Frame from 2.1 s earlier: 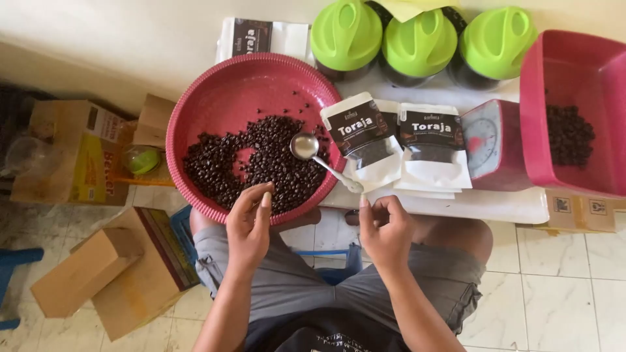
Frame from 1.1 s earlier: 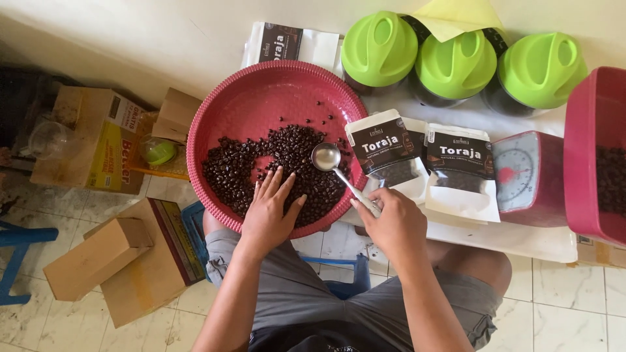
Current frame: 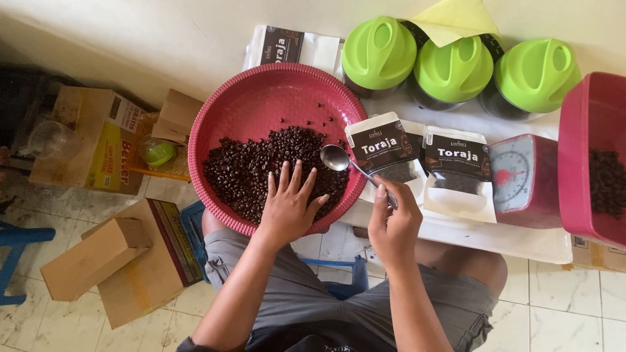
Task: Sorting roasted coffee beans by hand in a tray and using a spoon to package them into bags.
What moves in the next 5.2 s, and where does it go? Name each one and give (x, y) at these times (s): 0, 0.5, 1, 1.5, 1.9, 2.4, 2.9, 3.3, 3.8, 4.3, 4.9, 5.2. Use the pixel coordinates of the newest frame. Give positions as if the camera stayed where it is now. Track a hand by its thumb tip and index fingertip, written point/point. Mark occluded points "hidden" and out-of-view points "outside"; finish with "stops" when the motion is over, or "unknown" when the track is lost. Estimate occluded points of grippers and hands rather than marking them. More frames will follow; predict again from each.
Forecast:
metal spoon: (357, 169) (361, 177) (343, 181) (335, 141) (319, 182) (336, 181) (341, 180) (347, 178) (353, 179) (353, 180) (379, 188) (464, 202)
left hand: (327, 197)/(315, 171) (328, 199)/(315, 171) (288, 195)/(272, 173) (287, 196)/(275, 173) (282, 194)/(275, 176) (281, 189)/(279, 172) (278, 190)/(277, 174) (278, 192)/(278, 175) (279, 192)/(280, 175) (279, 193)/(281, 175) (317, 197)/(318, 181) (328, 202)/(330, 183)
right hand: (381, 189)/(374, 177) (388, 198)/(380, 187) (370, 196)/(361, 188) (350, 154)/(341, 147) (341, 179)/(333, 185) (365, 175)/(355, 182) (378, 169)/(367, 178) (385, 167)/(373, 175) (393, 165)/(381, 174) (394, 167)/(382, 176) (432, 182)/(414, 192) (530, 222)/(514, 215)

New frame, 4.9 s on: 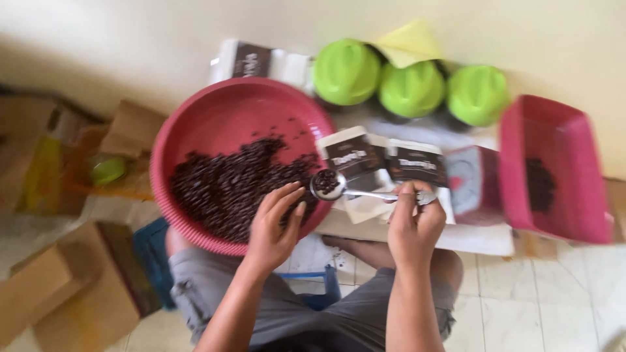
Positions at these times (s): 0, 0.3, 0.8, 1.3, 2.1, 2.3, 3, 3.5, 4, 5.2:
metal spoon: (364, 194) (437, 202) outside outside (299, 192) (298, 192) (319, 189) (328, 188) (335, 190) (411, 200)
left hand: (304, 206)/(305, 190) (314, 209)/(315, 192) (300, 204)/(300, 187) (288, 199)/(288, 184) (274, 197)/(262, 184) (263, 194)/(261, 178) (249, 194)/(254, 174) (251, 194)/(254, 175) (251, 194)/(254, 175) (301, 203)/(301, 186)
right hand: (410, 187)/(394, 197) (493, 217)/(480, 212) outside outside (316, 190)/(311, 192) (320, 186)/(312, 192) (352, 177)/(342, 186) (364, 176)/(355, 183) (372, 179)/(363, 185) (468, 205)/(449, 207)

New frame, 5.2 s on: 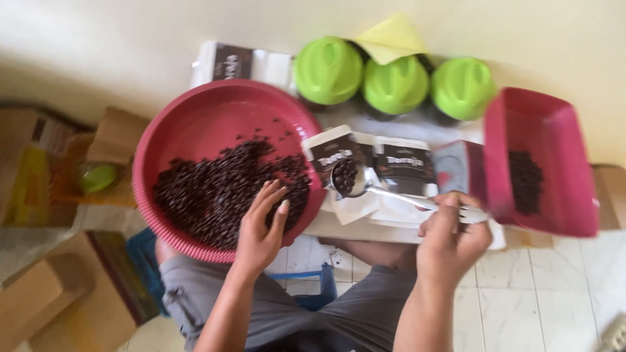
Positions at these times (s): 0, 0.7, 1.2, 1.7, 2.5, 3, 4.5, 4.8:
metal spoon: (396, 196) (623, 209) outside (346, 193) (321, 184) (336, 192) (425, 204) (607, 227)
left hand: (287, 203)/(287, 186) (289, 207)/(288, 189) (283, 206)/(282, 190) (266, 198)/(265, 185) (255, 200)/(254, 186) (262, 204)/(262, 188) (272, 194)/(267, 188) (290, 198)/(287, 190)
right hand: (452, 198)/(434, 201) outside outside (371, 220)/(368, 206) (352, 189)/(345, 189) (377, 191)/(366, 192) (473, 214)/(457, 213) outside

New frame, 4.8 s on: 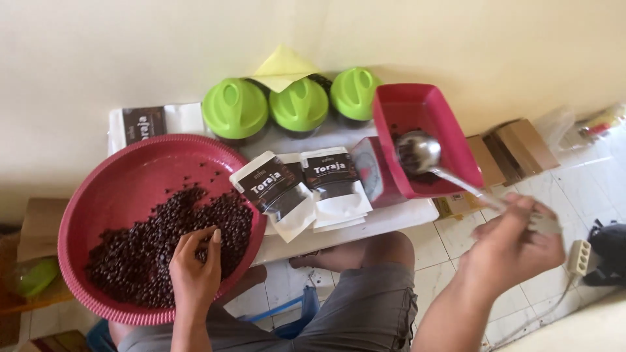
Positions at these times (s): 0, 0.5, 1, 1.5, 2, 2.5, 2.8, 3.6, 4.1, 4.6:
metal spoon: (462, 184) (496, 167) (303, 212) (253, 231) (246, 230) stops
filled Toraja coffee pouch: (275, 195) (275, 195) (275, 195) (275, 195) (275, 195) (289, 179) (277, 185) (284, 175) stops
empty Toraja coffee pouch: (156, 122) (156, 122) (156, 122) (156, 122) (156, 122) (156, 122) (156, 122) (156, 122) (156, 122) (168, 127)
left hand: (218, 238)/(215, 231) (214, 237)/(211, 232) (191, 251)/(191, 246) (177, 257)/(183, 248) (180, 261)/(187, 253) (164, 270)/(172, 261) (163, 267)/(172, 258) (200, 217)/(202, 212) (140, 143)/(132, 145) (149, 143)/(130, 148)
right hand: (523, 200)/(513, 194) (518, 190)/(517, 180) (339, 223)/(337, 212) (271, 240)/(279, 229) (297, 214)/(288, 207) (267, 197)/(271, 179) (268, 201)/(270, 176) (262, 224)/(251, 195) (256, 205)/(246, 187) (256, 203)/(247, 191)

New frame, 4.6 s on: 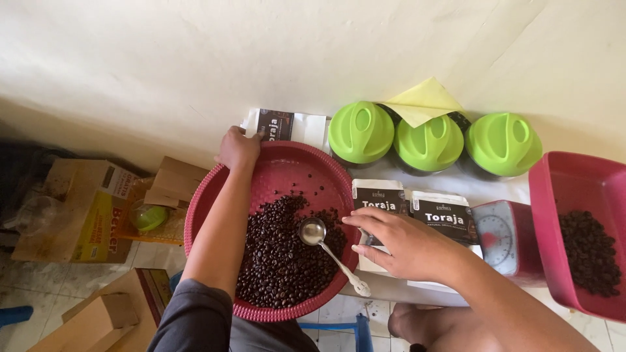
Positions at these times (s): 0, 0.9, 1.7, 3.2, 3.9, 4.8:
empty Toraja coffee pouch: (284, 127) (397, 208) (388, 204) (390, 200) (391, 183) (333, 223)
left hand: (260, 135)/(244, 134) (360, 183)/(362, 181) (374, 232)/(369, 189) (361, 225)/(366, 241) (369, 224)/(372, 246) (289, 207)/(327, 202)
right hand: (360, 248)/(351, 226) (395, 211)/(405, 199) (370, 255)/(377, 198) (380, 227)/(381, 233) (386, 228)/(391, 206) (384, 227)/(384, 232)

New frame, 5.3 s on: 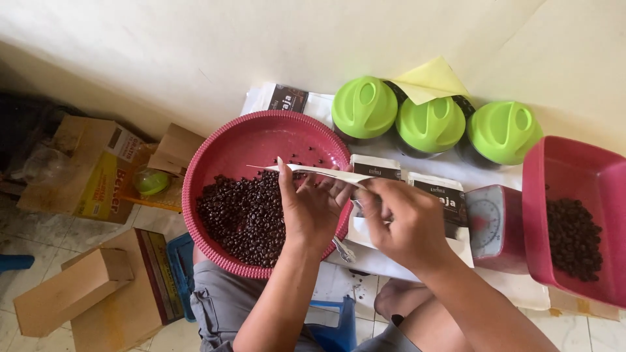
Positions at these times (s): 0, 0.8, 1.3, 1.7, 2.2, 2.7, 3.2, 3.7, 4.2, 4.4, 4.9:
empty Toraja coffee pouch: (318, 173) (326, 181) (323, 188) (325, 189) (324, 187) (339, 187) (346, 186) (355, 186) (375, 173) (373, 174) (386, 184)
left hand: (277, 168)/(319, 171) (279, 165)/(316, 162) (282, 164)/(335, 154) (287, 166)/(336, 151) (297, 176)/(339, 148) (314, 171)/(346, 161) (318, 167)/(343, 166) (323, 164)/(369, 178) (386, 211)/(364, 156) (367, 196)/(364, 153) (389, 186)/(374, 145)
right hand: (360, 188)/(367, 190) (345, 219)/(357, 198) (337, 235)/(348, 225) (347, 233)/(344, 206) (347, 243)/(364, 233) (380, 234)/(379, 195) (356, 214)/(379, 200) (373, 213)/(382, 191) (391, 203)/(404, 182) (373, 207)/(396, 193) (379, 222)/(380, 204)

